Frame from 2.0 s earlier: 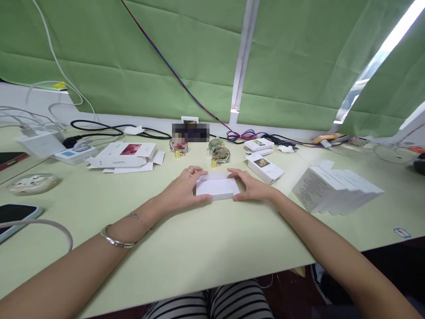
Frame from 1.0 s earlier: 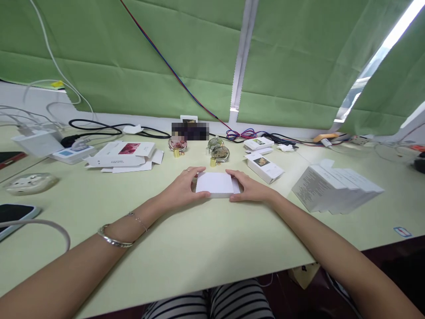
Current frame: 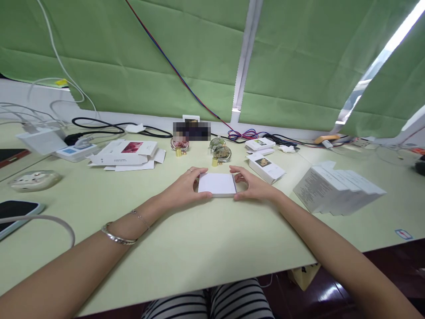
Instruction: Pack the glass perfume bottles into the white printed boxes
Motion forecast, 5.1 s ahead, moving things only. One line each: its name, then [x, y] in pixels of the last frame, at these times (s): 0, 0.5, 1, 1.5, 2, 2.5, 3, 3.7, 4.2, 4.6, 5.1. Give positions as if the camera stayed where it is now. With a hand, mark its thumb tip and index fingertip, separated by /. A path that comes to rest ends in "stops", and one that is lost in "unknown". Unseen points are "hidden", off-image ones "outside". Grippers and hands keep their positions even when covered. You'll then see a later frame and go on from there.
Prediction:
white cardboard box liner: [217, 184] [217, 184] [216, 184] [218, 166] [214, 181] [218, 185] [216, 184] [198, 170] [191, 167] [198, 175] [198, 174]
white printed perfume box: [267, 167] [267, 167] [267, 167] [267, 167] [267, 167] [267, 167] [262, 163] [236, 173] [227, 184] stops
left hand: [212, 194]/[208, 171] [211, 193]/[208, 171] [212, 193]/[209, 171] [212, 181]/[201, 155] [220, 209]/[218, 173] [221, 214]/[217, 176] [220, 212]/[214, 171] [212, 196]/[223, 170] [218, 190]/[213, 162] [222, 200]/[220, 176] [223, 203]/[226, 179]
right hand: [234, 200]/[229, 167] [232, 197]/[228, 167] [231, 197]/[227, 168] [231, 182]/[230, 165] [219, 213]/[216, 184] [219, 214]/[213, 188] [257, 166]/[269, 157] [238, 191]/[233, 157] [234, 206]/[221, 170] [231, 208]/[220, 170] [229, 208]/[220, 170]

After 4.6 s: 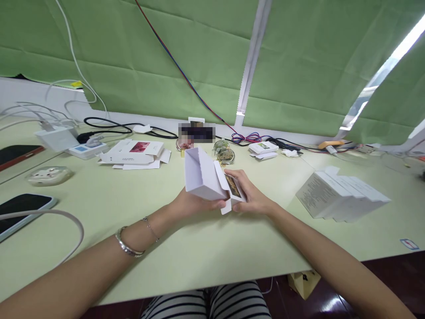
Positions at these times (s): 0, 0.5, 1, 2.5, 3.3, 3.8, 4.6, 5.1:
white cardboard box liner: [203, 175] [203, 174] [226, 166] [256, 146] hidden hidden hidden hidden
white printed perfume box: [232, 188] [232, 187] [234, 191] [251, 157] [266, 154] stops
round glass perfume bottle: [226, 157] [226, 157] [226, 157] [226, 157] [226, 157] [226, 159] [214, 175] [211, 173]
gold perfume cap: [218, 165] [218, 165] [218, 165] [218, 165] [218, 165] [218, 165] [211, 188] [210, 187]
left hand: [225, 200]/[224, 177] [227, 204]/[230, 180] [224, 194]/[218, 161] [213, 185]/[206, 159] [213, 194]/[214, 191] [210, 187]/[205, 166] [213, 186]/[210, 168] [209, 176]/[209, 167]
right hand: [234, 209]/[224, 171] [232, 209]/[224, 171] [238, 200]/[225, 175] [254, 167]/[257, 161] [252, 161]/[261, 145] [228, 164]/[227, 153] [224, 178]/[224, 174] [221, 181]/[218, 182]

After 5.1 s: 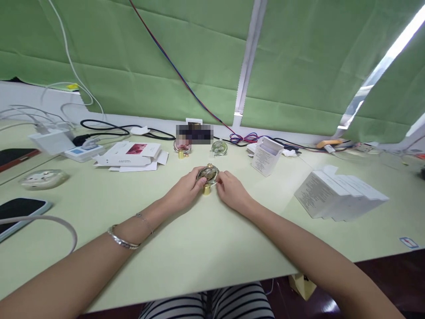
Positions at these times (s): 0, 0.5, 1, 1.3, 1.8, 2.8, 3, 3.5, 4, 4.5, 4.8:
round glass perfume bottle: [209, 175] [219, 184] stops
gold perfume cap: [207, 189] [212, 198] stops
left hand: [206, 177]/[207, 168] [213, 186]/[220, 174] stops
right hand: [219, 182]/[216, 183] [224, 172]/[221, 171] [224, 173]/[221, 173] [226, 173]/[223, 176] [226, 173]/[223, 176] [229, 173]/[223, 175] [228, 174]/[222, 175] stops

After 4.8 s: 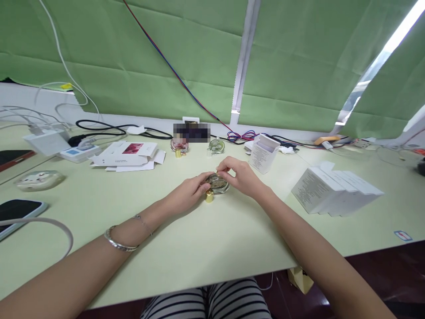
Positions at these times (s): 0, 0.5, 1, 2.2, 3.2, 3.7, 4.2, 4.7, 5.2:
white printed perfume box: [264, 153] [264, 153] [264, 153] [264, 153] [264, 153] [262, 149] [239, 151] [215, 169] [219, 169]
round glass perfume bottle: [217, 183] [217, 183] [213, 176] [214, 182] [214, 182] [212, 181] [213, 180] [188, 161] [196, 164]
gold perfume cap: [209, 197] [209, 197] [209, 193] [216, 168] [215, 169] [212, 168] [209, 170] [163, 160] [171, 163]
left hand: [210, 184]/[217, 174] [210, 184]/[217, 174] [206, 182]/[213, 172] [206, 181]/[212, 173] [207, 182]/[213, 174] [209, 186]/[207, 178] [209, 184]/[209, 176] [188, 167]/[183, 152] [192, 171]/[196, 162]
right hand: [221, 173]/[219, 174] [220, 174]/[214, 167] [206, 197]/[206, 191] [221, 171]/[217, 164] [218, 184]/[212, 164] [248, 155]/[271, 139] [244, 160]/[245, 147] [224, 177]/[218, 167] [223, 177]/[219, 166]

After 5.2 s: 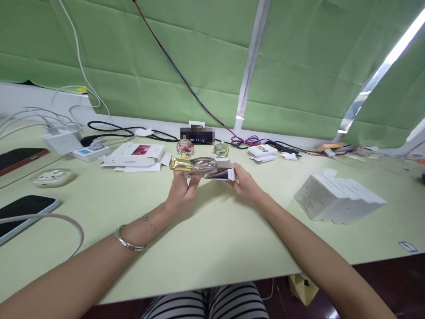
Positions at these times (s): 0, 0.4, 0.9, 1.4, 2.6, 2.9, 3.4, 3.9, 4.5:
white printed perfume box: [224, 172] [222, 175] [217, 172] [214, 173] [217, 177] stops
round glass perfume bottle: [204, 167] [207, 170] [211, 173] [212, 173] [217, 170] hidden hidden hidden hidden
gold perfume cap: [180, 165] [182, 166] [192, 173] [207, 166] [217, 168] [216, 167] hidden hidden hidden
left hand: [200, 174]/[203, 165] [203, 177]/[204, 164] [205, 177]/[204, 165] [208, 180]/[210, 165] [210, 178]/[215, 169] [209, 180]/[208, 162] [208, 178]/[201, 159] [202, 170]/[204, 166] [202, 170]/[205, 168]
right hand: [228, 180]/[224, 169] [229, 182]/[221, 171] [227, 183]/[222, 172] [222, 186]/[220, 171] [220, 183]/[222, 166] [224, 178]/[232, 163] [232, 173]/[233, 166] [232, 170]/[229, 169] [233, 171]/[228, 170]

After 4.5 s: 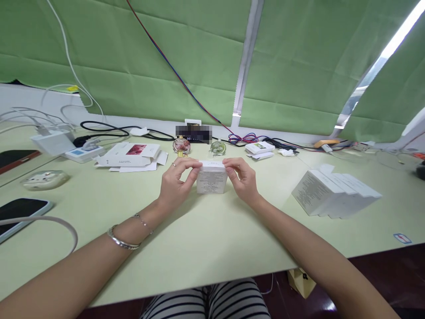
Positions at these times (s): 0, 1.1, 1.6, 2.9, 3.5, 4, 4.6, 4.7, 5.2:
white printed perfume box: [212, 178] [212, 179] [211, 179] [211, 179] [291, 196] [299, 192] [301, 192] [301, 192] [297, 183]
row of closed white printed boxes: [335, 192] [335, 192] [335, 192] [335, 192] [335, 192] [335, 192] [343, 189] [341, 189] [332, 183]
left hand: [197, 168]/[201, 166] [196, 168]/[201, 165] [197, 170]/[201, 164] [200, 170]/[203, 166] [202, 173]/[204, 163] [202, 174]/[204, 164] [204, 176]/[206, 167] stops
right hand: [229, 168]/[225, 168] [226, 167]/[223, 169] [226, 167]/[222, 166] [221, 174]/[220, 171] [296, 200]/[299, 192] [302, 195]/[337, 183] [302, 206]/[363, 193] [302, 206]/[361, 192] [297, 197]/[349, 183]

